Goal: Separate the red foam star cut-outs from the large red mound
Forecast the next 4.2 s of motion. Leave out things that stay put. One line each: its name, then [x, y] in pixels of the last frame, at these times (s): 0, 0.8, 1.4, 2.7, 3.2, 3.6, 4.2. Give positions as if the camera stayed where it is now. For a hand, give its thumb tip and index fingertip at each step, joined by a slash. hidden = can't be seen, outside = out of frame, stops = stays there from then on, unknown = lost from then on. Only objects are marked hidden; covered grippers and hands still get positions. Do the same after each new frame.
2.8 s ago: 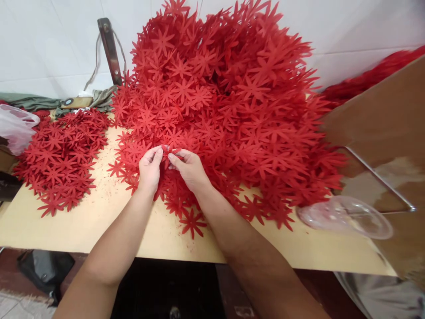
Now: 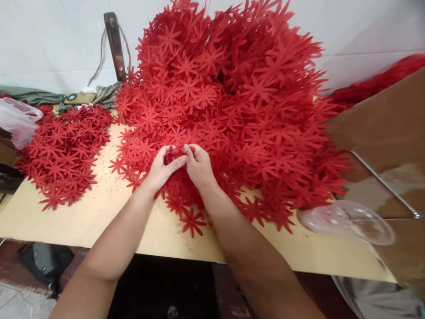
left hand: [185, 157]/[176, 150] [183, 154]/[175, 154] [174, 157]/[171, 145] [185, 155]/[176, 148] [182, 154]/[178, 152] [189, 156]/[179, 157] [174, 157]/[172, 153]
right hand: [183, 144]/[183, 156] [197, 142]/[192, 141] [172, 153]/[179, 137] [188, 143]/[187, 158] [176, 149]/[180, 144] [183, 146]/[185, 142] [203, 133]/[205, 142]

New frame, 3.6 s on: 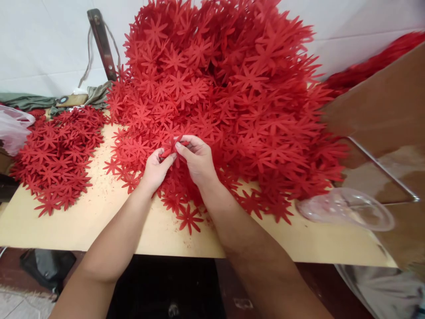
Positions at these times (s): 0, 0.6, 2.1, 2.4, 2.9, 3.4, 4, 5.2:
stack of red foam star cut-outs: [169, 149] [162, 153] [147, 147] [157, 149] [164, 146] [160, 151] [148, 146] [161, 150]
left hand: [181, 154]/[172, 155] [167, 155]/[164, 152] [159, 143]/[152, 147] [169, 147]/[162, 149] [172, 148]/[167, 146] [163, 144]/[156, 156] [158, 142]/[148, 151] [170, 148]/[164, 149]
right hand: [174, 144]/[177, 140] [193, 129]/[197, 138] [192, 134]/[191, 133] [174, 144]/[176, 134] [177, 141]/[181, 155] [170, 149]/[179, 159] [184, 136]/[188, 139] [173, 148]/[176, 159]

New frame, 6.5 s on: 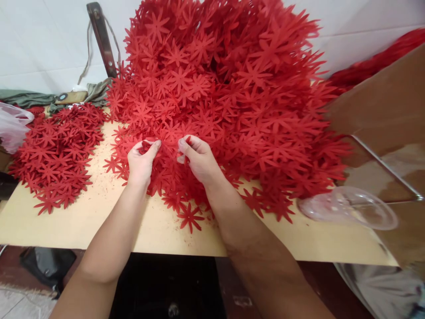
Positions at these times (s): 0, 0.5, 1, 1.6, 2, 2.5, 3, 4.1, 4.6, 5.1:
stack of red foam star cut-outs: [150, 145] [152, 145] [164, 147] [154, 148] [160, 150] [166, 149] [163, 142] [154, 146] [164, 145] [165, 142]
left hand: [162, 141]/[155, 142] [164, 141]/[157, 146] [173, 146]/[167, 150] [164, 142]/[158, 147] [171, 146]/[167, 147] [168, 145]/[164, 144] [167, 144]/[161, 134] [160, 139]/[163, 137] [150, 133]/[167, 136] [166, 144]/[162, 141]
right hand: [179, 140]/[183, 149] [176, 143]/[178, 130] [171, 145]/[172, 148] [194, 125]/[197, 138] [185, 131]/[197, 150] [181, 137]/[190, 152] [169, 147]/[171, 137] [198, 131]/[203, 124] [167, 150]/[167, 151] [171, 146]/[177, 144]

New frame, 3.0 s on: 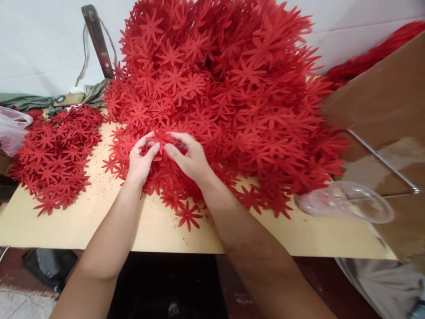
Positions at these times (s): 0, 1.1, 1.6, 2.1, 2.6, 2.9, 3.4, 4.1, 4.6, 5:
stack of red foam star cut-outs: [159, 142] [151, 146] [161, 145] [161, 142] [153, 144] [161, 142] [139, 148] [156, 147] [143, 150] [140, 148]
left hand: [163, 143]/[157, 134] [156, 139]/[159, 137] [146, 133]/[163, 136] [162, 144]/[159, 141] [160, 144]/[157, 141] [165, 144]/[164, 139] [148, 137]/[142, 144] [168, 145]/[163, 144] [146, 139]/[149, 142] [144, 139]/[144, 141]
right hand: [166, 147]/[168, 137] [194, 130]/[198, 123] [163, 149]/[163, 151] [168, 145]/[173, 143] [177, 135]/[183, 147] [177, 134]/[190, 152] [165, 150]/[166, 152] [185, 130]/[185, 143] [153, 171]/[154, 162] [166, 149]/[166, 153]

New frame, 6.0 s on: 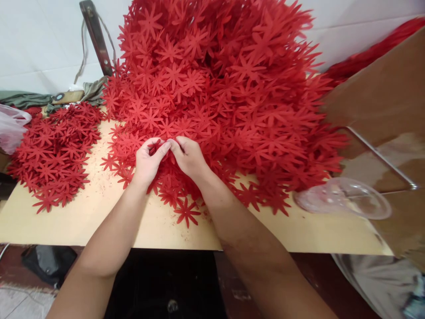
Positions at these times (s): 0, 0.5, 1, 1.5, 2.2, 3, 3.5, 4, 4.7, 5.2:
stack of red foam star cut-outs: [161, 144] [134, 145] [161, 141] [158, 144] [166, 143] [145, 139] [164, 145] [139, 144] [161, 142] [163, 142]
left hand: [172, 144]/[164, 145] [141, 133]/[136, 139] [166, 141]/[161, 138] [164, 141]/[158, 142] [171, 144]/[169, 140] [152, 134]/[147, 128] [171, 145]/[167, 143] [148, 136]/[144, 140] [170, 143]/[162, 136] [168, 143]/[163, 136]
right hand: [165, 140]/[180, 152] [166, 144]/[173, 143] [174, 134]/[187, 147] [160, 147]/[170, 151] [174, 132]/[189, 148] [176, 138]/[181, 142] [171, 134]/[180, 147] [173, 138]/[177, 139] [177, 133]/[176, 139] [167, 139]/[173, 146]

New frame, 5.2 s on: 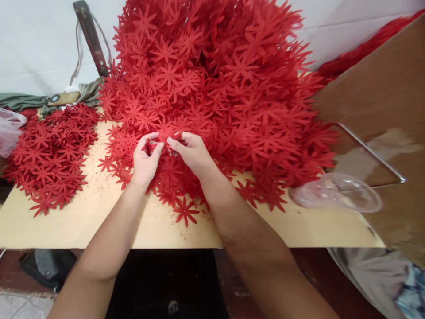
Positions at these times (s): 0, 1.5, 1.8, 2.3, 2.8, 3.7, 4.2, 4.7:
stack of red foam star cut-outs: [160, 142] [162, 143] [160, 144] [142, 145] [143, 141] [158, 142] [139, 142] [154, 142]
left hand: [165, 143]/[160, 136] [168, 144]/[164, 141] [170, 145]/[164, 145] [150, 135]/[144, 144] [150, 136]/[147, 131] [166, 141]/[161, 140] [144, 134]/[146, 137] [156, 137]/[157, 154]
right hand: [164, 139]/[170, 146] [165, 136]/[180, 148] [160, 144]/[167, 151] [170, 138]/[172, 140] [173, 133]/[178, 134] [167, 139]/[178, 152] [187, 123]/[188, 125] [165, 138]/[165, 131]

